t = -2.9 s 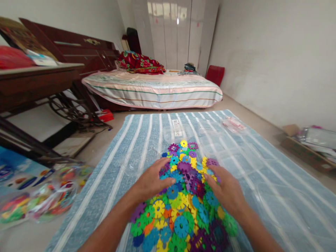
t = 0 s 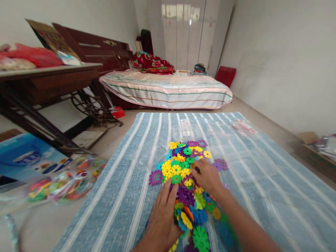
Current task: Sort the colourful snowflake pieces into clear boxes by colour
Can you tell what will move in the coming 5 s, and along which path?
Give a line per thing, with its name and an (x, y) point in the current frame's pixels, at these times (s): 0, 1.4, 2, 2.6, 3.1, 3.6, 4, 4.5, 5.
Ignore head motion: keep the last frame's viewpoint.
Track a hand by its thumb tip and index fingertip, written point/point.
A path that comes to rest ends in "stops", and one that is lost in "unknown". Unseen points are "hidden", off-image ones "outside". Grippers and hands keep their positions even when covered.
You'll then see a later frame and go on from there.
pile of colourful snowflake pieces: (186, 189) (189, 181) (188, 181) (188, 179) (186, 177) (184, 177) (184, 178) (185, 176) (188, 177)
blue snowflake piece: hidden hidden hidden hidden (281, 205) (264, 199) stops
left hand: (182, 218)/(178, 187) (189, 183)/(189, 173) (176, 176)/(172, 169) (178, 177)/(175, 170) (226, 240)/(226, 226) (233, 227)/(233, 220) (226, 227)/(227, 215) (211, 217)/(214, 211) (177, 181)/(179, 174)
right hand: (193, 169)/(192, 166) (225, 222)/(222, 207) (220, 215)/(218, 213) (211, 186)/(212, 193) (279, 199)/(280, 201) (245, 203)/(246, 209) (248, 206)/(247, 208) (249, 200)/(249, 199) (239, 180)/(234, 177)

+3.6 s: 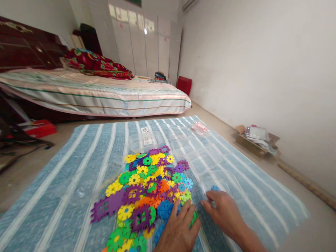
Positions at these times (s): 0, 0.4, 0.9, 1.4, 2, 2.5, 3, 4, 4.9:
pile of colourful snowflake pieces: (147, 196) (147, 198) (146, 195) (148, 196) (148, 198) (149, 201) (147, 204) stops
left hand: (198, 229)/(198, 222) (192, 233)/(192, 220) (176, 231)/(179, 222) (133, 206)/(135, 197) (124, 205)/(124, 198) (123, 205)/(123, 198) stops
right hand: (205, 200)/(207, 206) (208, 202)/(208, 204) (208, 196)/(209, 194) (199, 180)/(196, 178) (196, 181)/(192, 184) (193, 182)/(190, 178) (188, 205)/(182, 204) (170, 227)/(168, 218) (203, 198)/(202, 195)

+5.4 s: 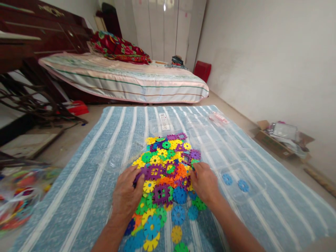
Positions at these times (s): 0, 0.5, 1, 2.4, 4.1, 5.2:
yellow snowflake piece: hidden hidden (195, 170) (217, 154) stops
green snowflake piece: (195, 162) (195, 162) (195, 162) (191, 158) (204, 142) (204, 142)
left hand: (143, 176)/(142, 171) (142, 176)/(142, 171) (143, 176)/(142, 171) (142, 176)/(142, 171) (183, 127)/(184, 128) (176, 128)/(179, 124)
right hand: (193, 170)/(191, 172) (192, 173)/(193, 176) (199, 165)/(200, 169) (196, 155)/(192, 157) (182, 163)/(181, 166) (186, 165)/(181, 166)

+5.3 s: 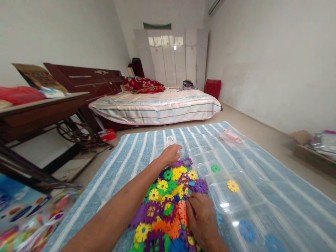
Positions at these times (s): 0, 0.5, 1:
pile of colourful snowflake pieces: (168, 209) (168, 209) (166, 226)
left hand: (179, 154)/(183, 149) (167, 188)/(170, 185) (160, 206)/(165, 194)

